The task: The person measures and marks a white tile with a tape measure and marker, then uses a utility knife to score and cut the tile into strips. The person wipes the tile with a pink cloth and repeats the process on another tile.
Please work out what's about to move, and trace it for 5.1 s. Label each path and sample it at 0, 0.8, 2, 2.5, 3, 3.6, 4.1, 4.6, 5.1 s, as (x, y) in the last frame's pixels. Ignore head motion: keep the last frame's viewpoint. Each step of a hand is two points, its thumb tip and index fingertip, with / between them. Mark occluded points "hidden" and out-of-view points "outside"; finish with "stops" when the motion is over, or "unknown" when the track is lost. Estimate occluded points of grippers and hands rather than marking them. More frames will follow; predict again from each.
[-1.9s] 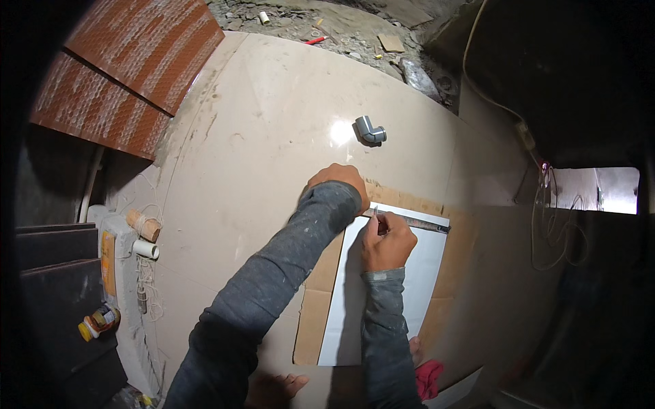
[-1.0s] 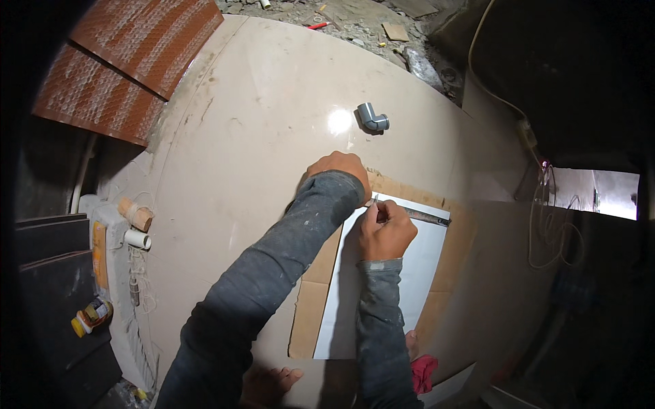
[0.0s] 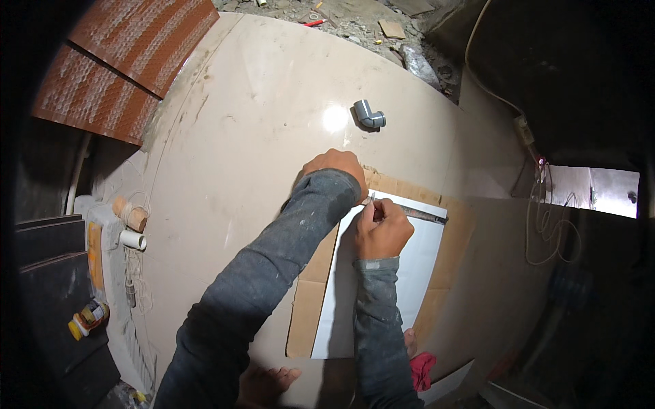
white embossed tile: (405, 274) (405, 274) (405, 274) (372, 267) (361, 269) (400, 330) (361, 306) (398, 303) (382, 300)
black tape measure: (365, 198) (365, 198) (246, 292) (235, 316) stops
white marker: (372, 199) (373, 199) (453, 366) (395, 332) (395, 329) (378, 358) (365, 378) (370, 372) (371, 368)
left hand: (348, 193)/(341, 185) (347, 194)/(340, 184) (266, 295)/(256, 273) (334, 317)/(305, 292) (314, 268)/(300, 259) (481, 309)/(469, 278) (409, 282)/(407, 260) (430, 267)/(429, 251) (432, 278)/(444, 266)
right hand: (373, 204)/(375, 206) (373, 201)/(377, 202) (442, 366)/(454, 353) (374, 330)/(398, 319) (376, 336)/(382, 327) (465, 359)/(490, 337) (372, 352)/(371, 355) (385, 343)/(383, 349) (384, 334)/(379, 342)

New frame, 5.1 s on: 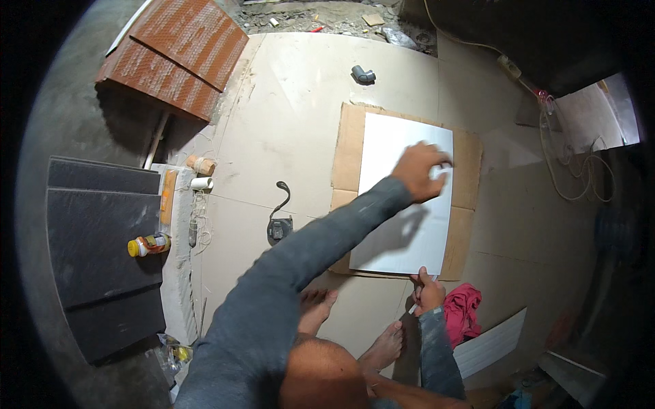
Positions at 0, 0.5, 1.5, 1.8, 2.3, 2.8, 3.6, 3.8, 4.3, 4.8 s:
white embossed tile: (407, 215) (406, 195) stops
white marker: (414, 307) (429, 297) hidden hidden hidden hidden hidden hidden hidden (412, 352)
pink cloth: (462, 312) (462, 312) (458, 301) (447, 309) (455, 305) (455, 305) (455, 305) (455, 305) (463, 315) (456, 298)
left hand: (442, 180)/(449, 168) (299, 255)/(289, 232) (317, 242)/(320, 219) (329, 272)/(337, 257) (274, 301)/(273, 293) (287, 319)/(272, 312) (253, 155)/(253, 136) (343, 166)/(352, 152) (440, 341)/(449, 340) (446, 330)/(455, 324)
right hand: (423, 268)/(420, 277) (431, 266)/(427, 269) (465, 291)/(466, 295) (459, 303)/(471, 304) (423, 229)/(429, 218) (366, 279)/(369, 267) (440, 333)/(456, 348) (435, 338)/(434, 348) (442, 332)/(432, 323) (440, 354)/(431, 350)

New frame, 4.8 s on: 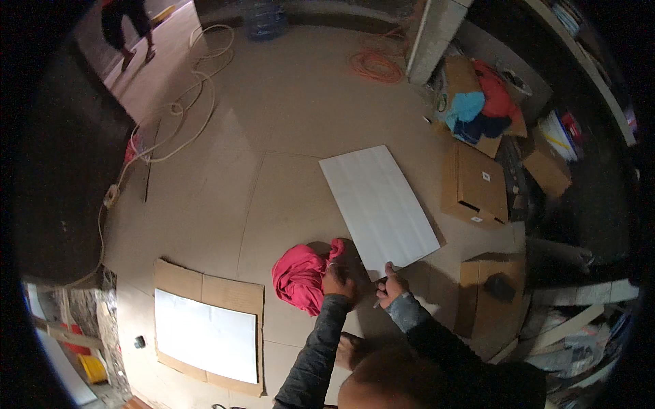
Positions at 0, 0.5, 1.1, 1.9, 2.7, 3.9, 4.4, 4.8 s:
white marker: (380, 300) (425, 284) (433, 281) (397, 295) hidden hidden (294, 340) (304, 341)
pink cloth: (304, 274) (317, 282) stops
white ribbed tile: (380, 210) (394, 194) (399, 195) (385, 209) (383, 203) (387, 208) stops
long beige tile strip: (355, 268) (360, 205) (360, 200) (251, 252) (196, 299) (186, 366) (217, 336) (216, 334)
left hand: (347, 275)/(342, 262) (373, 242)/(355, 238) (383, 235)/(356, 234) (292, 281)/(259, 278) (237, 312)/(217, 311) (136, 342)/(148, 333) (179, 321)/(183, 330) (177, 324)/(179, 334)
right hand: (390, 262)/(383, 274) (430, 249)/(424, 257) (436, 248)/(433, 255) (403, 261)/(399, 263) (405, 265)/(405, 269) (239, 395)/(238, 386) (278, 353)/(280, 338) (281, 343)/(290, 336)

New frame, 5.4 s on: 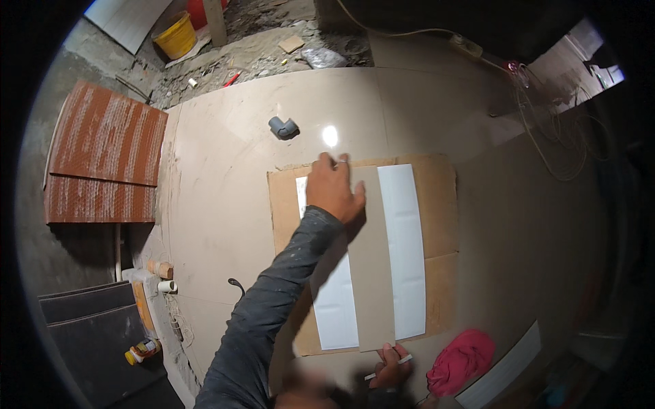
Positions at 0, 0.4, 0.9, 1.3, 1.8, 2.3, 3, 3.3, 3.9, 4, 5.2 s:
left hand: (358, 181)/(345, 161) (376, 188)/(367, 168) (379, 186)/(377, 158) (373, 180)/(370, 157) (370, 175)/(368, 153) (367, 171)/(365, 153) (353, 165)/(361, 160) (356, 162)/(362, 154) (356, 162)/(363, 155) (354, 161)/(361, 157) (352, 158)/(360, 158)

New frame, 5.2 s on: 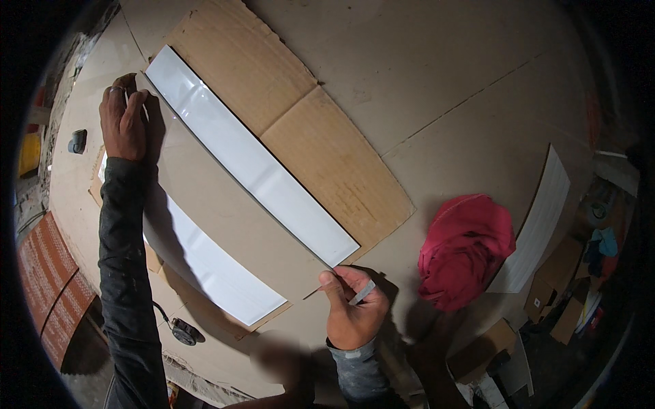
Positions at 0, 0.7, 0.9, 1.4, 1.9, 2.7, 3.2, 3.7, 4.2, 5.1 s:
white marker: (361, 293) (369, 290) (367, 289) (360, 282) (371, 275) (371, 277) (365, 271) (360, 268) (359, 268) (355, 273)
long beige tile strip: (223, 196) (214, 189) (203, 208) (191, 225) (192, 217) (192, 211) (195, 215) (196, 201) (201, 205) (201, 217)
left hand: (139, 98)/(141, 91) (144, 103)/(137, 89) (126, 139)/(119, 128) (120, 172)/(110, 162) (121, 168)/(113, 156) (129, 169)/(116, 153) (136, 180)/(118, 170) (245, 249)/(177, 204) (240, 249)/(173, 204) (220, 251)/(166, 206)
right hand: (324, 274)/(333, 271) (335, 274)/(343, 274) (331, 274)/(341, 272) (324, 274)/(334, 273) (337, 267)/(346, 268) (336, 268)/(346, 267) (330, 265)/(338, 266) (325, 263)/(334, 261) (325, 264)/(335, 260) (318, 267)/(327, 264)

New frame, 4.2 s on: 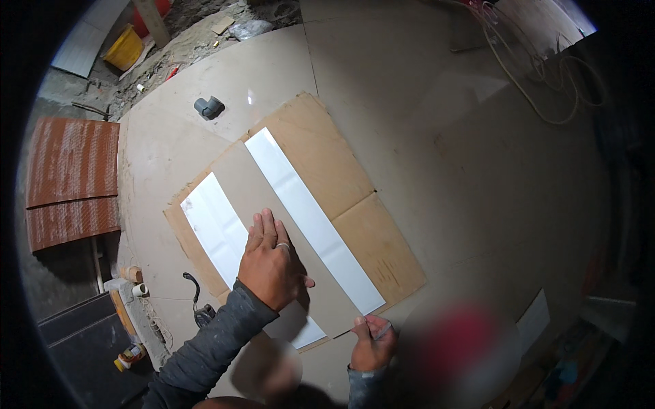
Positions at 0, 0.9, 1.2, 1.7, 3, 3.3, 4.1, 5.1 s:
long beige tile strip: (291, 235) (290, 245) (288, 251) stops
left hand: (307, 283)/(274, 223) (291, 277)/(266, 221) (284, 273)/(265, 215) (280, 269)/(265, 215) (281, 269)/(265, 215) (286, 273)/(264, 215) (280, 268)/(263, 229) (282, 266)/(264, 236)

